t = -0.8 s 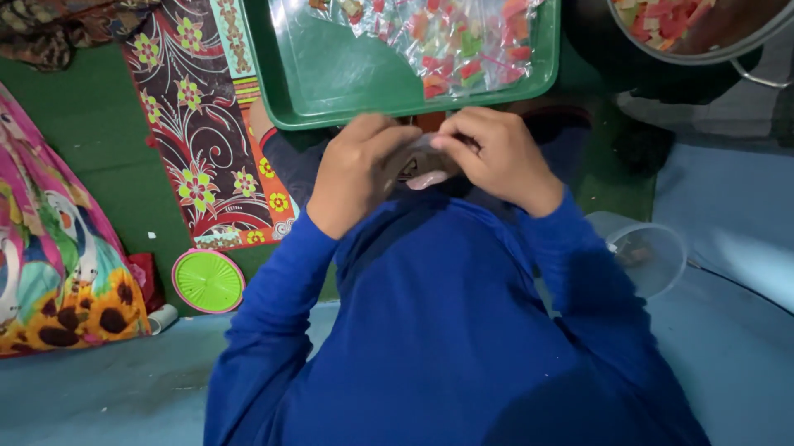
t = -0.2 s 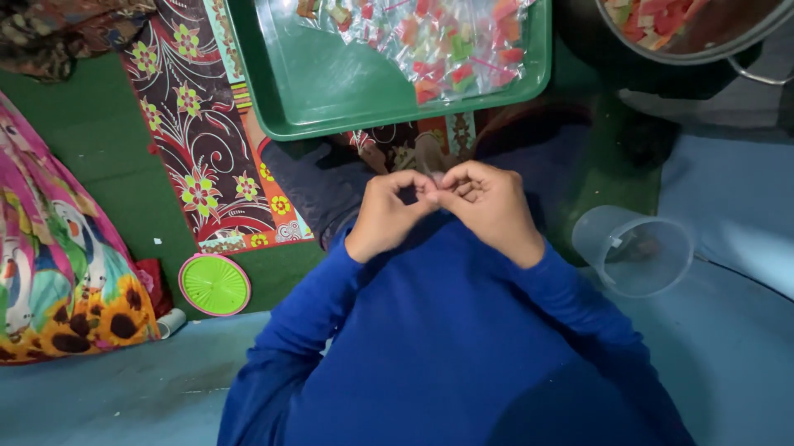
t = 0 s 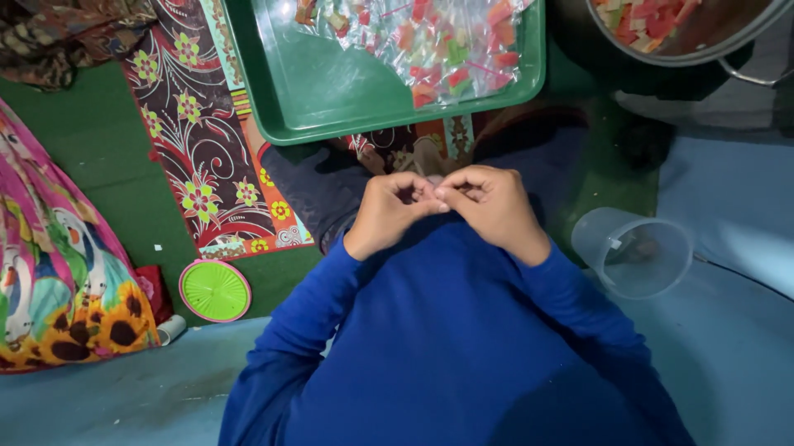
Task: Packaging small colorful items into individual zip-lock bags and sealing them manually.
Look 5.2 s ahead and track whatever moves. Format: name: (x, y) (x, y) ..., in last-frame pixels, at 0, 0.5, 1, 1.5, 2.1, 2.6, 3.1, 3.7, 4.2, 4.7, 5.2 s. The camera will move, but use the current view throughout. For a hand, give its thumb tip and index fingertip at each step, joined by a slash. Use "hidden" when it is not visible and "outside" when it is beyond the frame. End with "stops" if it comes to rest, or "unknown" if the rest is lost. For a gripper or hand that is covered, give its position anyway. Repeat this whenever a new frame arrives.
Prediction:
small clear zip-lock bag of colorful pieces: (431, 171) (430, 173) (436, 182) (757, 11) hidden hidden hidden hidden hidden hidden hidden
small clear zip-lock bag of colorful pieces: (306, 11) (306, 11) (306, 11) (306, 11) (292, 9) (237, 34) (386, 178) (394, 195) (418, 203) (427, 204) (653, 34)
left hand: (449, 207)/(438, 200) (423, 184)/(421, 193) (426, 196)/(421, 180) (376, 73)/(350, 14) (333, 45)/(328, 50) (302, 43)/(305, 51) (417, 166)/(419, 136) (426, 174)/(418, 170) (440, 178)/(438, 191) (438, 195)/(433, 179) (369, 74)/(355, 60)
right hand: (441, 189)/(441, 184) (445, 190)/(460, 198) (461, 187)/(457, 179) outside unknown

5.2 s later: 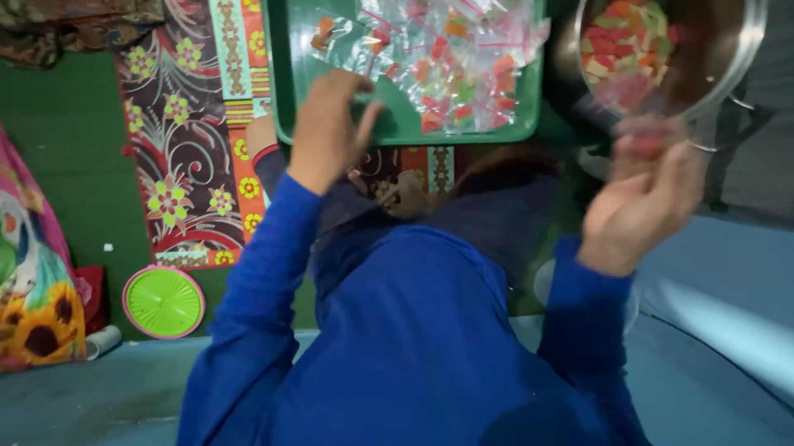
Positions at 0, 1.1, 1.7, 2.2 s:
small clear zip-lock bag of colorful pieces: (330, 37) (322, 50) (425, 201) (429, 183)
left hand: (382, 106)/(372, 92) (327, 66)/(335, 58) (422, 205)/(424, 182) (424, 189)/(422, 184)
right hand: (684, 147)/(667, 120) outside (433, 199)/(432, 193) (438, 181)/(446, 178)

